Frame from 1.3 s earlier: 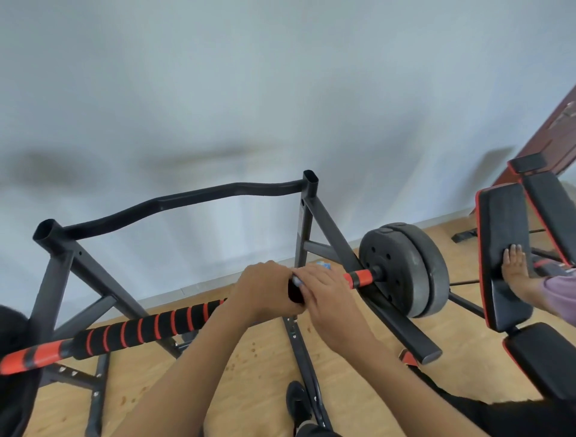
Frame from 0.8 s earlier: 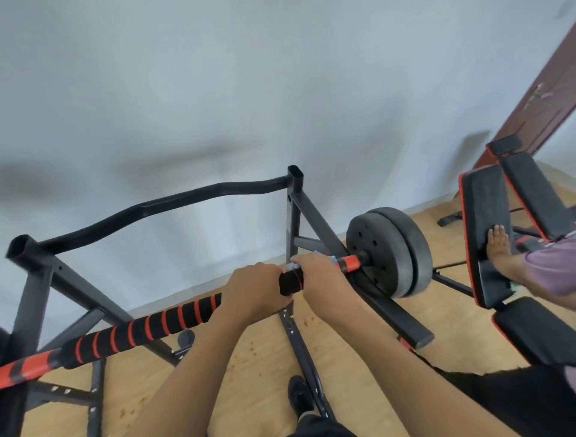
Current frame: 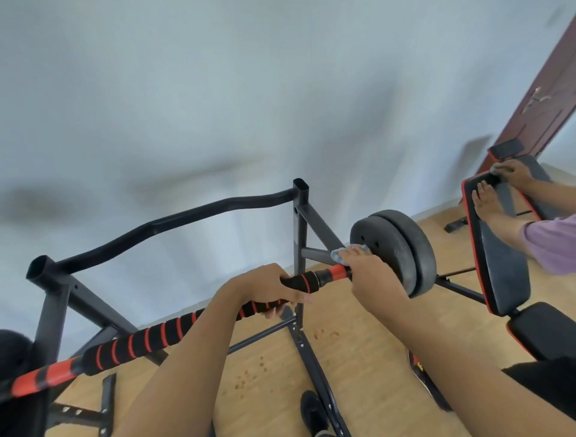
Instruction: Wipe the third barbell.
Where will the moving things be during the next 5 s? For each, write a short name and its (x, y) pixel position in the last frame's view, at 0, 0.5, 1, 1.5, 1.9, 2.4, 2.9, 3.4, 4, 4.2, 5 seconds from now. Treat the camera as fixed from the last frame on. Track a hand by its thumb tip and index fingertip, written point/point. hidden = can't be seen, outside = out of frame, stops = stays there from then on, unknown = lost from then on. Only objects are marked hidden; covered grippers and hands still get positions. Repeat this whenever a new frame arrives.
blue and white zigzag cloth: (349, 252) (344, 246) (340, 238) (328, 238) (338, 231) (339, 226) (331, 246) (334, 234) (310, 226) (306, 220) (290, 206)
barbell with red and black striped grip and dark plates: (212, 317) (213, 307) (211, 296) (207, 287) (209, 297) (209, 305) (206, 299) (208, 286) (207, 272) (205, 264) (209, 238)
left hand: (311, 296)/(294, 297) (297, 291)/(293, 279) (285, 281)/(279, 275) (283, 272)/(271, 263) (279, 288)/(272, 276) (282, 295)/(272, 284) (287, 280)/(273, 274) (303, 268)/(281, 268) (296, 249)/(271, 254) (273, 229)/(258, 246) (251, 213)/(244, 234)
right hand: (359, 271)/(337, 248) (352, 267)/(329, 246) (350, 262)/(328, 249) (332, 245)/(328, 245) (354, 228)/(339, 221) (357, 222)/(341, 218) (339, 256)/(333, 250) (339, 252)/(331, 236) (316, 251)/(301, 231) (317, 242)/(303, 226) (298, 229)/(281, 211)

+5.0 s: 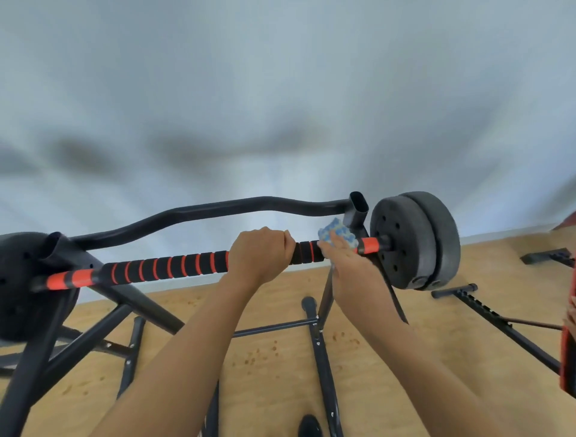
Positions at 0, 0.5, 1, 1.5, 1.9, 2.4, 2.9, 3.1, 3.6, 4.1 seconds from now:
blue and white zigzag cloth: (337, 235) (299, 240) (256, 266) (227, 289) (229, 287) (210, 286) (214, 287) (236, 292) (225, 271) (235, 270)
barbell with red and black striped grip and dark plates: (225, 261) (219, 257) (189, 272) stops
left hand: (286, 231)/(272, 257) (222, 257)/(214, 244) (219, 261)/(219, 243) (201, 277)/(204, 286) (194, 295)/(201, 295) (168, 306)/(174, 282) (175, 300)/(181, 293) (200, 335)/(190, 332) (221, 293)/(223, 282) (218, 289)/(208, 296)
right hand: (341, 267)/(323, 238) (323, 230)/(305, 220) (277, 257)/(269, 248) (258, 271)/(250, 289) (253, 259)/(254, 251) (250, 251)/(242, 267) (252, 248)/(249, 265) (260, 244)/(258, 252) (208, 218)/(226, 229) (240, 225)/(246, 214)

